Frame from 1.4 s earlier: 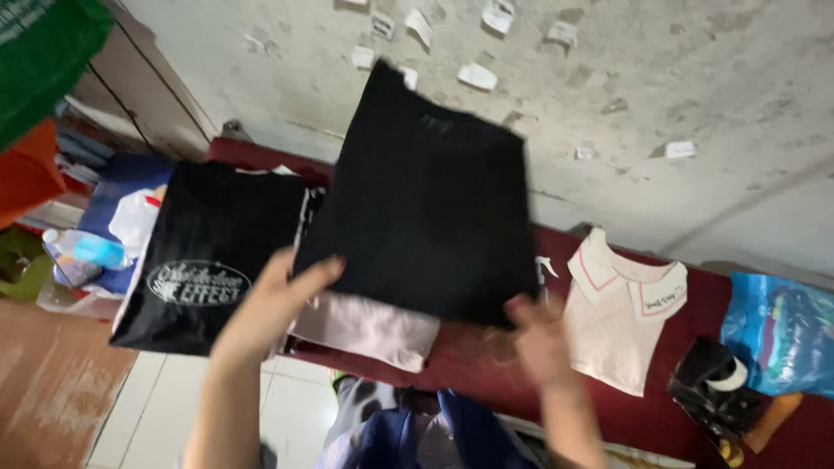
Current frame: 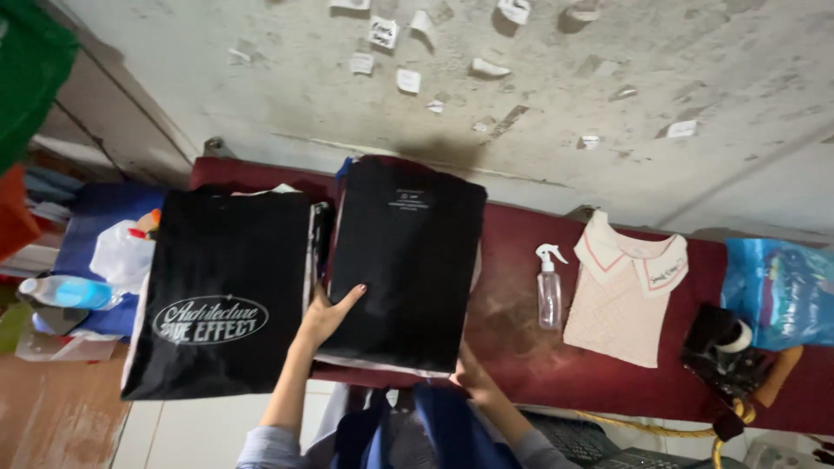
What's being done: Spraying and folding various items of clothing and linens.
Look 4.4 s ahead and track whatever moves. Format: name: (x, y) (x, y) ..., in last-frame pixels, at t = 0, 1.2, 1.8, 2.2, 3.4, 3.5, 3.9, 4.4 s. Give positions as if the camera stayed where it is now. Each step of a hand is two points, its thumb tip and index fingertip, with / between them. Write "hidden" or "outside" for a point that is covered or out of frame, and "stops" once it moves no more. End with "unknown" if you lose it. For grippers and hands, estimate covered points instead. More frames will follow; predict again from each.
black T-shirt with small neck label: (404, 264) (418, 295) (414, 291) (425, 292) (424, 285) stops
clear spray bottle: (549, 294) (549, 294) (549, 294) (549, 294) (534, 286) (518, 269) (462, 298) (530, 290)
left hand: (361, 290)/(323, 265) (377, 353)/(358, 360) (368, 401)/(359, 405) (416, 286)/(391, 257) (377, 393)/(367, 391) (373, 393)/(366, 388) stops
right hand: (453, 331)/(449, 324) (512, 330)/(508, 331) (498, 370)/(511, 367) (433, 291)/(434, 259) (521, 245)/(499, 236) (506, 221)/(485, 216) (422, 253)/(415, 258) (496, 268)/(488, 266)

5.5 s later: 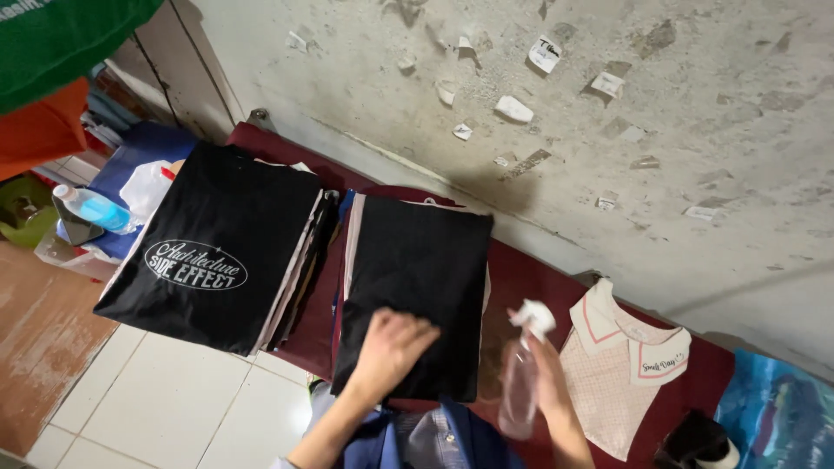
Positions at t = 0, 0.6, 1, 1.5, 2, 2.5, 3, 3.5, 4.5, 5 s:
clear spray bottle: (521, 378) (503, 325) (492, 351) (492, 326) (492, 308) (492, 294) (476, 311) (508, 411) (517, 403) (517, 403)
pink top with white collar: (620, 371) (620, 371) (620, 371) (620, 371) (620, 371) (620, 371) (620, 371) (620, 371) (637, 388) (697, 418)
left hand: (422, 345)/(433, 329) (411, 363)/(427, 344) (410, 360)/(426, 341) (407, 308)/(419, 295) (367, 208)/(356, 195) (338, 360)/(333, 353) (319, 381)/(321, 375) (313, 392)/(305, 384) (559, 411)/(537, 379) (632, 420)/(630, 411)
right hand: (533, 335)/(511, 315) (503, 277)/(491, 281) (493, 311)/(483, 314) (507, 271)/(519, 235) (488, 228)/(489, 229) (492, 291)/(503, 285) (476, 274)/(462, 272) (485, 387)/(479, 384) (626, 436)/(634, 434) (699, 462)/(685, 445)

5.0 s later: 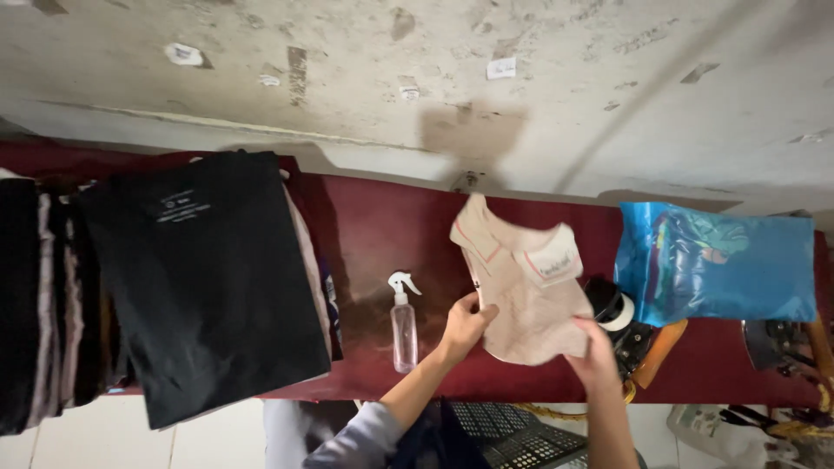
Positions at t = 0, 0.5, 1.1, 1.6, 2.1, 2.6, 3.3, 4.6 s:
pink top with white collar: (528, 287) (393, 335) (161, 293) (186, 292) (151, 298) (155, 287) (183, 280) (207, 285)
left hand: (494, 308)/(496, 299) (305, 321)/(331, 294) (157, 388)/(170, 385) (169, 394)/(170, 395) (123, 265)/(102, 236) (182, 237)/(147, 199) (249, 164)/(236, 136) (97, 208)/(100, 202)
right hand: (577, 320)/(565, 308) (538, 285)/(527, 257) (312, 326)/(313, 313) (339, 336)/(340, 331) (248, 213)/(251, 189) (249, 230)/(263, 184) (264, 199)/(274, 182) (269, 176)/(284, 167)

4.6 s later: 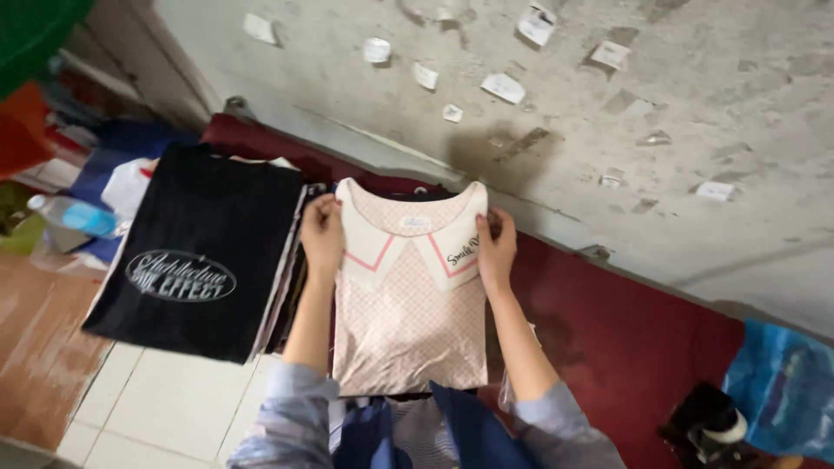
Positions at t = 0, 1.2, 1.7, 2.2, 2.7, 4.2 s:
clear spray bottle: (511, 384) (509, 324) (450, 363) (497, 424) (427, 384) (489, 306)
left hand: (335, 203)/(334, 198) (336, 389)/(335, 380) (336, 384)/(335, 374) (338, 388)/(337, 374) (340, 385)/(340, 371) (448, 358)/(464, 340)
right hand: (480, 215)/(488, 208) (524, 259)/(501, 252) (431, 304)/(425, 317) (466, 385)/(459, 388) (375, 352)/(373, 336) (490, 253)/(475, 260)

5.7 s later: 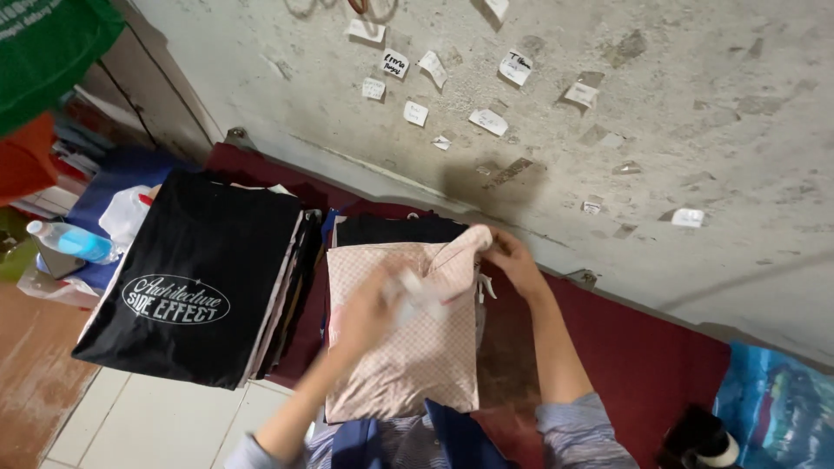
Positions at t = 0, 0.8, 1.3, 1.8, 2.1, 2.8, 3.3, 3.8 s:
clear spray bottle: (481, 310) (481, 310) (481, 310) (481, 310) (478, 304) (500, 403) outside (486, 376)
left hand: (405, 293)/(395, 278) (340, 361)/(333, 351) (325, 415)/(331, 416) outside/(344, 455) outside outside/(425, 461) (335, 412)/(333, 413) (322, 413)/(328, 411)
right hand: (482, 251)/(481, 230) (470, 360)/(479, 349) (482, 405)/(479, 409) (488, 371)/(485, 360) (475, 321)/(492, 297) (489, 375)/(484, 352) (491, 431)/(481, 409) (494, 349)/(506, 331)

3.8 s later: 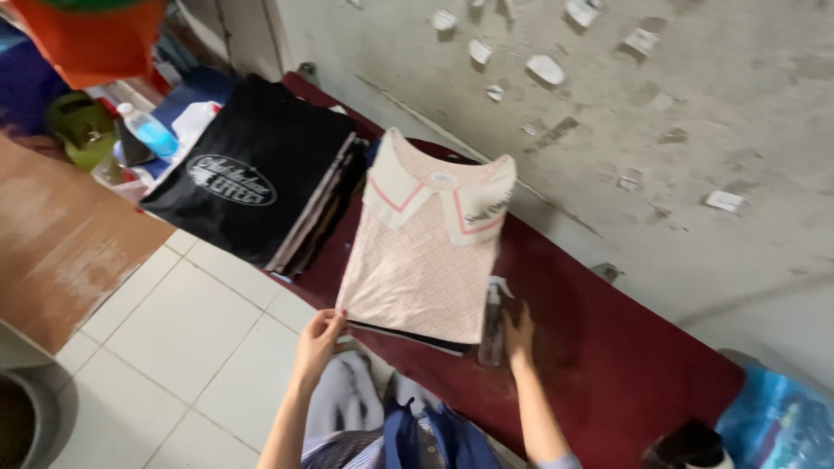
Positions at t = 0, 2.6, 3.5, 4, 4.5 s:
black T-shirt with Architecture Side Effect print: (250, 169) (250, 169) (250, 169) (242, 159) (245, 185)
left hand: (336, 313)/(341, 315) (339, 292)/(330, 272) (263, 277)/(253, 255) (215, 228)/(217, 219) (222, 292)/(217, 282)

